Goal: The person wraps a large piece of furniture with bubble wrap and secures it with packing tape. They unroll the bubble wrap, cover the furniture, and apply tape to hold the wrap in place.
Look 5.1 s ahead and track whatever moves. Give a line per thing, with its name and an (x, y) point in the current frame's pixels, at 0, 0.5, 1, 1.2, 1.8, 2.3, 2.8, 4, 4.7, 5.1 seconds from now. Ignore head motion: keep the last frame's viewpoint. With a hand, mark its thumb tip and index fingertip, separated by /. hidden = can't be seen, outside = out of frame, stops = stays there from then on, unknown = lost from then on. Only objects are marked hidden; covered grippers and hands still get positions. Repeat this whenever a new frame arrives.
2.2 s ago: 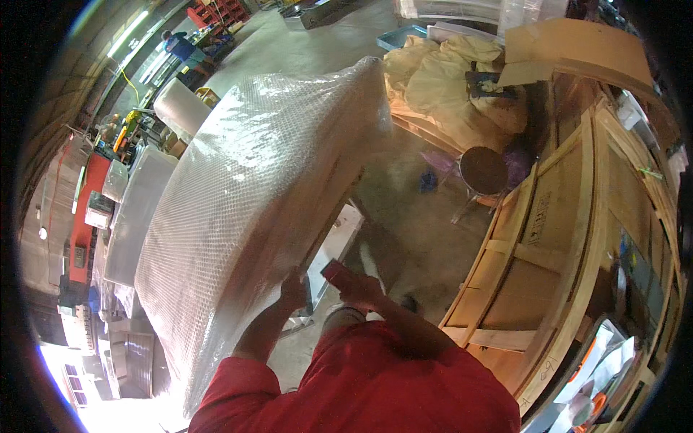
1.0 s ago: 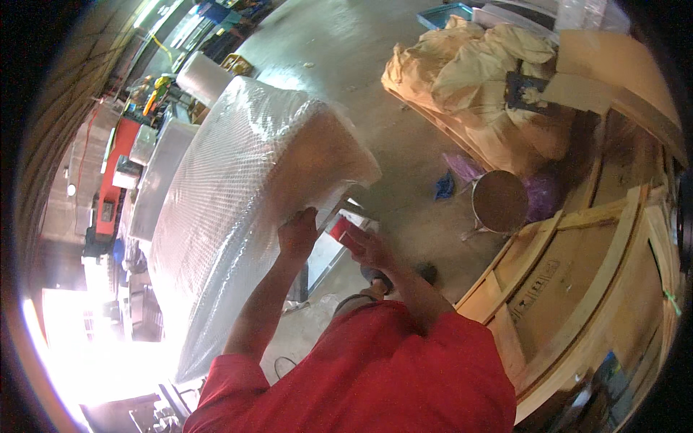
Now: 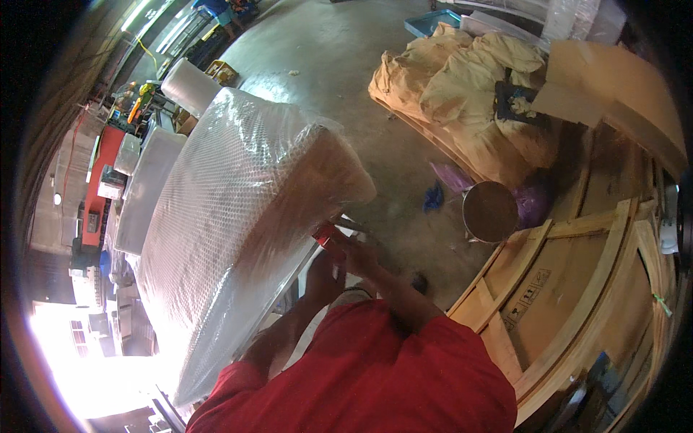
red packing tape dispenser: (328, 237) (340, 244) (345, 248) (349, 252) (361, 269) (231, 348) (182, 403) (149, 386) (169, 377) (173, 368)
left hand: (336, 259)/(332, 240) (320, 237)/(312, 224) (332, 235)/(337, 232) (333, 238)/(340, 234) (346, 255)/(357, 253) (236, 344)/(242, 337) (211, 373)/(211, 366) (187, 398)/(183, 386) (238, 382)/(235, 373) (224, 328)/(235, 326)
right hand: (337, 257)/(333, 233) (346, 262)/(341, 236) (335, 247)/(334, 230) (334, 250)/(336, 234) (375, 288)/(361, 266) (250, 340)/(221, 352) (168, 397)/(171, 397) (139, 378)/(148, 391) (153, 363)/(175, 386) (150, 362)/(164, 367)

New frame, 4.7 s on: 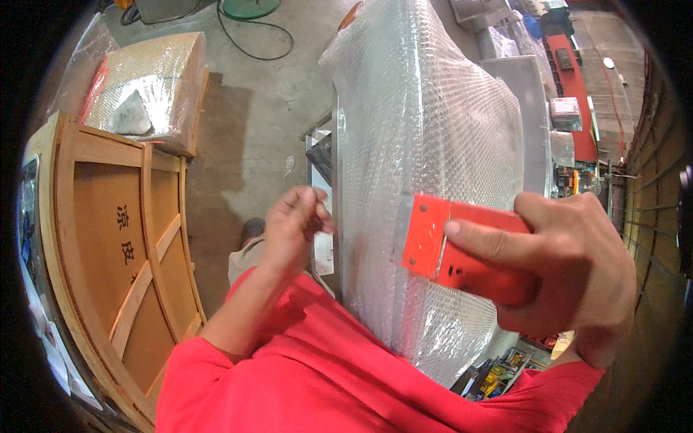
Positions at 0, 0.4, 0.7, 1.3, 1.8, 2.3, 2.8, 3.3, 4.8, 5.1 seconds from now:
red packing tape dispenser: (468, 249) (456, 279) (503, 305) (512, 245) (477, 387) (396, 421) (401, 412) outside outside (394, 403)
left hand: (312, 189)/(326, 197) (382, 223)/(368, 216) (383, 226)/(365, 212) (428, 300)/(432, 259) (397, 375)/(388, 369) (361, 384)/(386, 380) (351, 328)/(357, 330) (378, 319)/(375, 310) (370, 359)/(388, 353) (362, 320)/(371, 319)
right hand: (506, 287)/(451, 227) (506, 325)/(480, 283) (538, 360)/(513, 303) (526, 294)/(520, 243) (476, 401)/(489, 381) outside/(391, 425) outside/(395, 405) outside outside outside/(405, 402)

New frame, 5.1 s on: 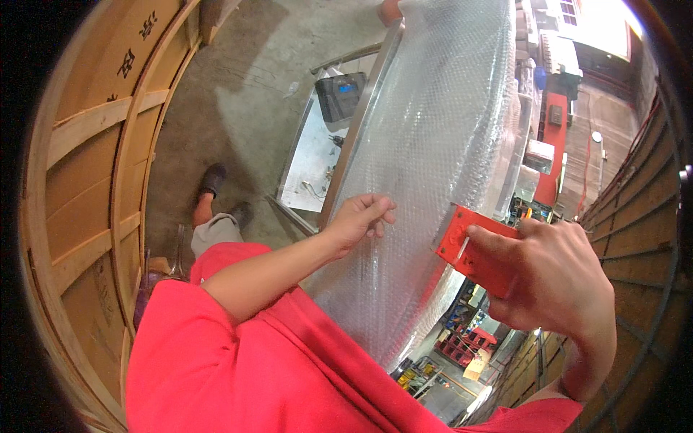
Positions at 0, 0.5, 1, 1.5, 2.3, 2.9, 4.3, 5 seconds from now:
red packing tape dispenser: (476, 249) (467, 239) (502, 260) (499, 278) (418, 356) (422, 332) (413, 393) (279, 360)
left hand: (388, 201)/(391, 207) (411, 225)/(403, 193) (438, 273)/(454, 230) (408, 294)/(410, 235) (376, 315)/(390, 311) (383, 262)/(374, 250) (324, 373)/(319, 360) (277, 327)/(273, 328)
right hand: (512, 305)/(492, 242) (501, 281)/(490, 244) (521, 294)/(518, 269) (501, 315)/(508, 270) (437, 381)/(428, 355) (452, 364)/(441, 336) (392, 401)/(423, 397) (265, 373)/(284, 367)

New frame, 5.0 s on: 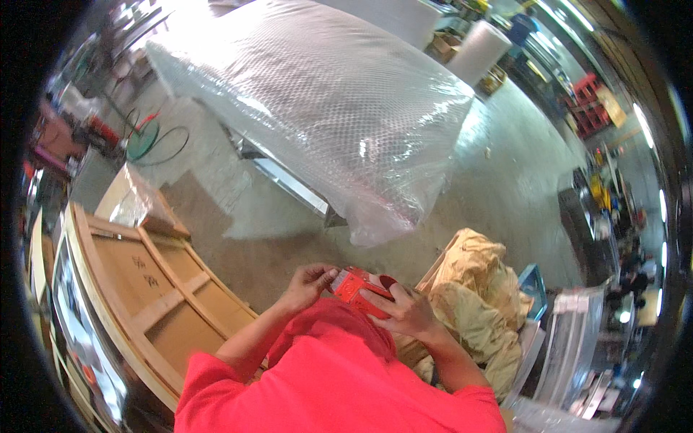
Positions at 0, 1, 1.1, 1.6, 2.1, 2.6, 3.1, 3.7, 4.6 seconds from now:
red packing tape dispenser: (362, 291) (443, 243) (443, 235) (392, 239) (377, 254) (408, 261) (454, 238) (461, 192) (410, 199)
left hand: (334, 270)/(340, 275) (433, 178)/(425, 178) (429, 169)/(420, 169) (384, 202)/(398, 175) (344, 264)/(356, 240) (371, 272)/(359, 268) (426, 216)/(422, 226) (445, 153)/(443, 157) (379, 199)/(385, 184)
right hand: (376, 316)/(364, 291) (432, 267)/(450, 236) (433, 260)/(449, 228) (394, 260)/(396, 232) (385, 272)/(378, 253) (410, 281)/(407, 257) (450, 262)/(461, 230) (462, 214)/(470, 185) (411, 218)/(403, 204)

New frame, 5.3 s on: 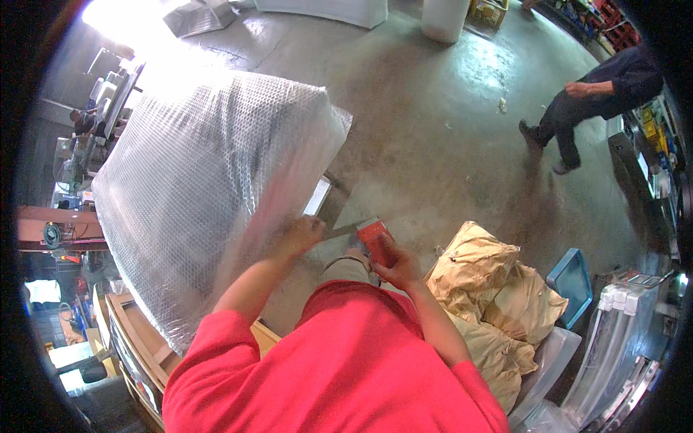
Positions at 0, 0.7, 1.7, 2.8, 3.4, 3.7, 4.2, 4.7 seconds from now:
red packing tape dispenser: (376, 241) (355, 202) (368, 181) (358, 216) (409, 259) (357, 279) (317, 337) (293, 300)
left hand: (326, 225)/(319, 220) (332, 180)/(338, 186) (320, 151)/(326, 159) (296, 194)/(308, 181) (369, 257)/(369, 245) (305, 290)/(316, 292) (296, 317)/(303, 313) (233, 271)/(232, 269)
right hand: (372, 265)/(380, 232) (362, 231)/(357, 194) (382, 205)/(369, 164) (359, 232)/(358, 218) (398, 272)/(412, 251) (360, 301)/(360, 271) (334, 351)/(313, 331) (299, 318)/(290, 293)

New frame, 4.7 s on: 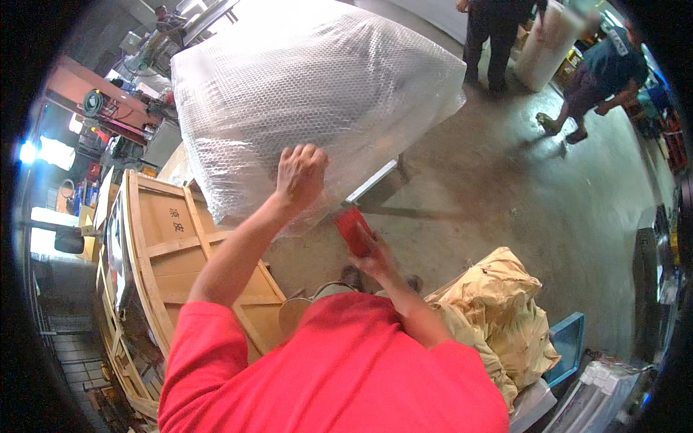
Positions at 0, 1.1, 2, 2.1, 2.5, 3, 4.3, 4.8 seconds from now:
red packing tape dispenser: (355, 231) (384, 230) (451, 187) (442, 174) (436, 139) (390, 171) (280, 289) (373, 237)
left hand: (321, 169)/(321, 166) (362, 225)/(354, 214) (470, 149)/(459, 143) (467, 122)/(458, 112) (398, 93)/(398, 93) (456, 80)/(462, 73) (259, 236)/(275, 228) (381, 199)/(366, 216)
right hand: (350, 253)/(357, 222) (367, 245)/(381, 222) (441, 197)/(465, 189) (441, 179)/(453, 174) (440, 141)/(438, 136) (396, 171)/(398, 161) (266, 282)/(269, 268) (353, 257)/(387, 236)

